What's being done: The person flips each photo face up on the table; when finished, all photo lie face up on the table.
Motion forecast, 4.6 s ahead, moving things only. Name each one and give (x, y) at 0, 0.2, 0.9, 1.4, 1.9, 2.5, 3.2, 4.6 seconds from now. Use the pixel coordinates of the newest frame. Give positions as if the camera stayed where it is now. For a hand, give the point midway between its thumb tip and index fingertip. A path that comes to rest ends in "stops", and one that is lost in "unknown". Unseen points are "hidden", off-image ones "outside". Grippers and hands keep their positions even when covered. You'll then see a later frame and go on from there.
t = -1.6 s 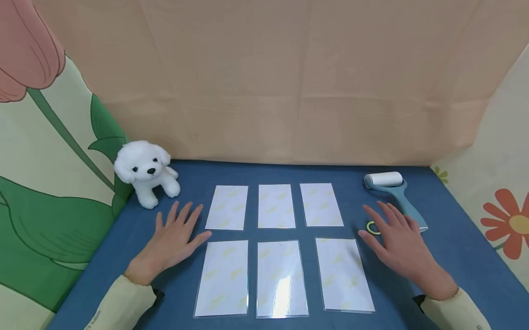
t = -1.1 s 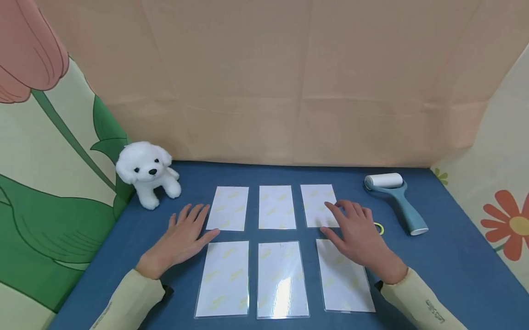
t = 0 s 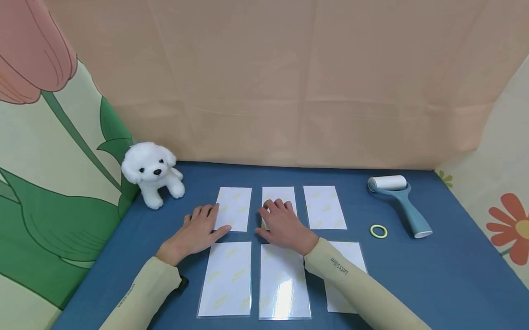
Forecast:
penguin photo: (232, 209) (232, 209) (232, 209) (232, 207) (241, 199) (256, 202) (259, 200) (255, 195)
left hand: (220, 215) (221, 216) (222, 212) (216, 202) (223, 181) (240, 187) (242, 196) (237, 204)
right hand: (255, 222) (251, 219) (246, 220) (246, 220) (243, 207) (255, 193) (266, 192) (270, 194)

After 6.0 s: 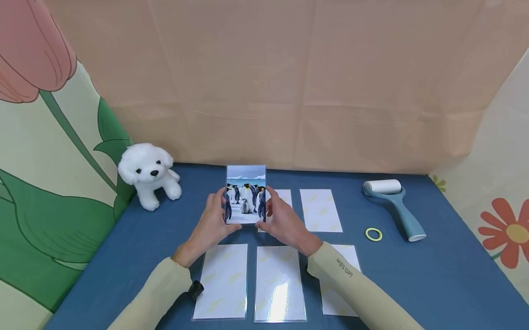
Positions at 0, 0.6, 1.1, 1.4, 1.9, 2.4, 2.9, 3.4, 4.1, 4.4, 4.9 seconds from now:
penguin photo: (246, 194) (238, 203) (234, 208) stops
left hand: (229, 207) (221, 216) (217, 221) (216, 222) (215, 225) (214, 226) (220, 215) (239, 217) (254, 221) (258, 222) (261, 221)
right hand: (258, 206) (248, 214) (243, 221) (241, 225) (240, 229) (240, 229) (247, 215) (266, 217) (289, 219) stops

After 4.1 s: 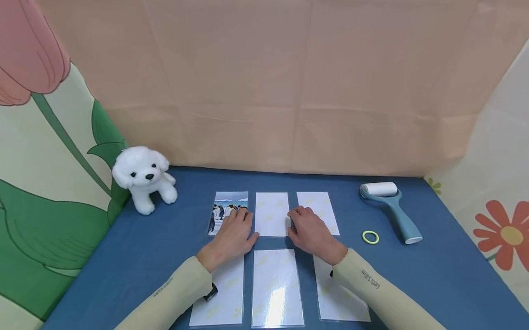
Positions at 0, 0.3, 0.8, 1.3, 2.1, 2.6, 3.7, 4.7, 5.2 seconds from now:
zebra photo: (272, 214) (272, 214) (272, 214) (273, 214) (286, 204) (294, 205) (290, 197) (281, 201) (278, 204)
left hand: (251, 225) (255, 225) (258, 224) (258, 218) (270, 193) (282, 204) (274, 210) (264, 212) (261, 216)
right hand: (286, 222) (291, 221) (289, 222) (288, 223) (283, 208) (292, 200) (305, 196) (293, 213) (289, 218)

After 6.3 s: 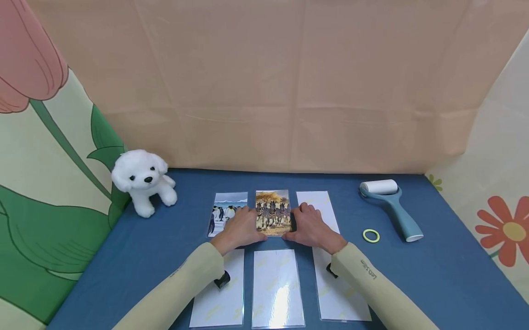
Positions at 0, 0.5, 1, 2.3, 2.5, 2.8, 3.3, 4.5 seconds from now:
monkey in jungle photo: (318, 212) (318, 212) (318, 212) (318, 212) (318, 212) (317, 212) (319, 208) (336, 203)
left hand: (258, 230) (257, 236) (259, 237) (300, 214) (301, 217) (302, 215) (302, 203) (331, 216)
right hand: (284, 226) (284, 227) (285, 225) (329, 223) (329, 223) (329, 224) (327, 220) (339, 198)

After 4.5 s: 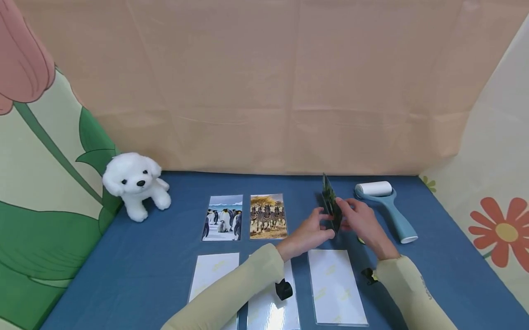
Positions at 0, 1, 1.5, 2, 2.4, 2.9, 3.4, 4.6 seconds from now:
monkey in jungle photo: (331, 205) (324, 198) (317, 201) (314, 207) (312, 212) stops
left hand: (326, 219) (307, 214) (301, 215) (299, 220) (300, 228) (300, 235) (299, 238) (290, 220)
right hand: (334, 200) (339, 194) (331, 205) (325, 218) (324, 221) stops

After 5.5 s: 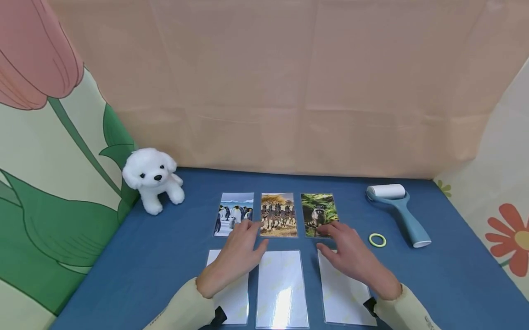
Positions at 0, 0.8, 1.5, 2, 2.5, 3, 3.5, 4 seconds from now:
dark green photo: (226, 288) (226, 288) (226, 288) (226, 288) (224, 284) (234, 278) (252, 282) (255, 280)
left hand: (263, 233) (214, 253) (202, 276) (204, 275) (204, 268) (217, 249) (244, 261) (249, 271)
right hand: (315, 239) (274, 260) (246, 286) (244, 291) (244, 290) (241, 277) (249, 264) (255, 253)

